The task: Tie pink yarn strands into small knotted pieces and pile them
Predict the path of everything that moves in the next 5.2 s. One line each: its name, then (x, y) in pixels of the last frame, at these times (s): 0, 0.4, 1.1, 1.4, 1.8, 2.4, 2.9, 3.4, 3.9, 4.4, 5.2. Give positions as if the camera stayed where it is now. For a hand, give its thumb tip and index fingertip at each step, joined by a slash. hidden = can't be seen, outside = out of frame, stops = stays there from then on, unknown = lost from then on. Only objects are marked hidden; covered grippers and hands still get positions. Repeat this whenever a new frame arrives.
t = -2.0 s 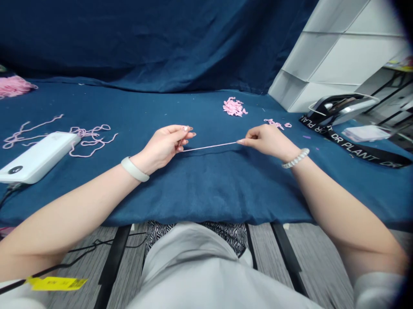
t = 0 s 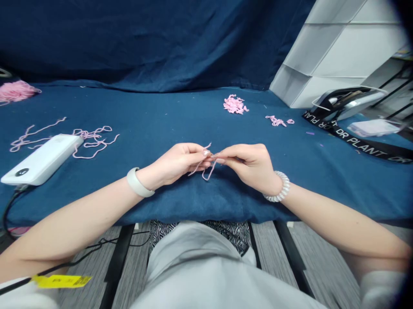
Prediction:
pink yarn strand: (207, 171) (207, 166) (207, 179) (205, 179) (200, 180) (200, 179) (202, 180) (200, 185) (204, 179) (205, 178) (218, 157)
left hand: (211, 154)/(210, 158) (212, 147)/(212, 153) (218, 160)/(210, 161) (220, 162)/(213, 165) (220, 166)/(215, 171) (218, 168)/(213, 173) (220, 171)/(213, 176) (220, 174)/(210, 179) (217, 170)/(210, 177) (219, 172)/(214, 179) (215, 164)/(217, 167)
right hand: (218, 161)/(214, 159) (222, 166)/(226, 168) (220, 167)/(220, 168) (221, 164)/(220, 165) (221, 162)/(220, 164) (219, 165)/(220, 160) (216, 174)/(212, 162) (214, 167)/(221, 177) (223, 158)/(221, 166) (216, 181)/(221, 166) (241, 139)/(244, 154)

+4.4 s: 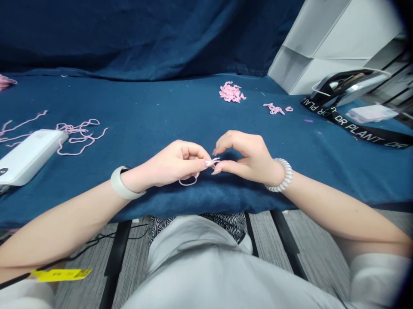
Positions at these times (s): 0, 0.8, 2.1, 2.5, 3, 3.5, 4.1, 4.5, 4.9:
pink yarn strand: (200, 171) (213, 149) (209, 156) (208, 151) (208, 156) (206, 162) (208, 164) stops
left hand: (214, 164)/(209, 172) (210, 156)/(213, 159) (210, 156)/(207, 168) (212, 147)/(213, 146) (214, 156)/(211, 151) (214, 148)/(205, 157) (221, 154)/(209, 164) (222, 160)/(208, 164) (222, 162)/(208, 166)
right hand: (211, 174)/(216, 158) (237, 128)/(241, 145) (208, 147)/(216, 157) (217, 140)/(226, 150) (217, 155)/(220, 156) (216, 158)/(216, 160) (214, 164)/(219, 162) (213, 163)/(217, 156) (212, 165)/(207, 160)

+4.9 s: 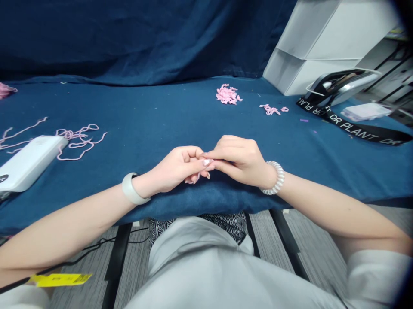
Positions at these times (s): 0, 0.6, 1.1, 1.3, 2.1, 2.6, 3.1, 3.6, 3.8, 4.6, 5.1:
left hand: (218, 163)/(205, 167) (217, 159)/(209, 172) (217, 174)/(209, 175) (217, 174)/(208, 174) (217, 171)/(209, 175) (216, 168)/(208, 171) (214, 165)/(207, 168) stops
right hand: (209, 166)/(204, 162) (212, 161)/(211, 163) (211, 160)/(212, 164) (210, 160)/(212, 164) (218, 139)/(212, 145) (206, 156)/(210, 162) (211, 147)/(213, 156) (205, 158)/(210, 164) (208, 149)/(211, 157) (205, 158)/(210, 161) (213, 134)/(213, 150)

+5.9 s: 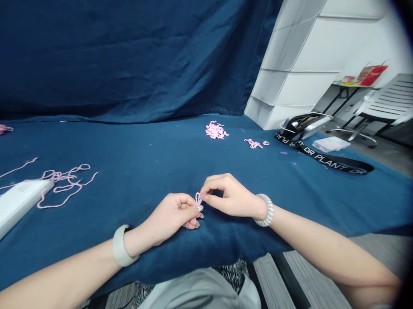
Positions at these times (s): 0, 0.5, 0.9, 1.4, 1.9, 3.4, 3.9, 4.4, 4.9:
left hand: (208, 207)/(200, 214) (206, 206)/(200, 214) (205, 210)/(201, 216) (205, 205)/(199, 214) (202, 202)/(198, 211) (200, 203)/(197, 211) (201, 204)/(197, 212) (204, 213)/(202, 219) (203, 213)/(200, 217)
right hand: (205, 197)/(202, 202) (204, 190)/(205, 197) (200, 190)/(198, 183) (200, 203)/(197, 182) (200, 204)/(196, 181) (202, 189)/(199, 175) (204, 208)/(195, 180) (202, 212)/(193, 193) (203, 210)/(194, 197)

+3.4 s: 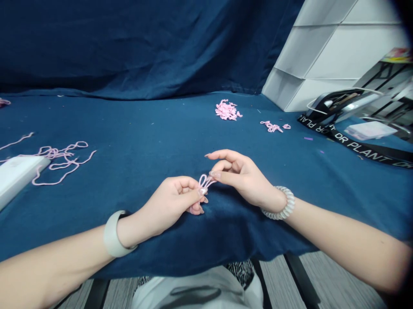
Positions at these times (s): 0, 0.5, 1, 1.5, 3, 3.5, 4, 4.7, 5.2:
pink yarn strand: (205, 183) (206, 185) (209, 193) (210, 193) (206, 184) stops
left hand: (207, 190)/(203, 198) (208, 191)/(203, 199) (211, 201)/(209, 208) (210, 201)/(207, 206) (210, 192)/(204, 197) stops
right hand: (211, 174)/(207, 158) (212, 196)/(202, 162) (209, 201)/(199, 178) (210, 198)/(200, 183) (217, 161)/(214, 161) (206, 180)/(211, 187) (208, 176)/(213, 183) (211, 173)/(217, 179) (215, 160)/(212, 178)

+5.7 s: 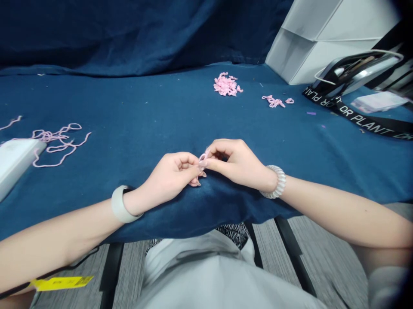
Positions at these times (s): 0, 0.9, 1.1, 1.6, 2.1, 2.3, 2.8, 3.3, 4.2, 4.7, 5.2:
pink yarn strand: (204, 159) (204, 158) (204, 159) (204, 159) (202, 158) (202, 158) (200, 160) (197, 164) (198, 172) stops
left hand: (208, 168)/(202, 173) (207, 165)/(201, 173) (207, 165)/(201, 173) (209, 167)/(203, 175) (208, 164)/(201, 172) (207, 163)/(201, 171) (200, 153)/(197, 159) (199, 151)/(198, 157) (208, 165)/(202, 171) (212, 172)/(201, 178) (212, 169)/(201, 180)
right hand: (198, 163)/(204, 165) (199, 159)/(211, 163) (199, 159)/(210, 163) (199, 160)/(210, 164) (198, 155)/(208, 161) (199, 152)/(209, 159) (202, 145)/(209, 153) (203, 149)/(205, 151) (200, 166)/(199, 140) (204, 170)/(201, 147) (205, 171)/(204, 165)

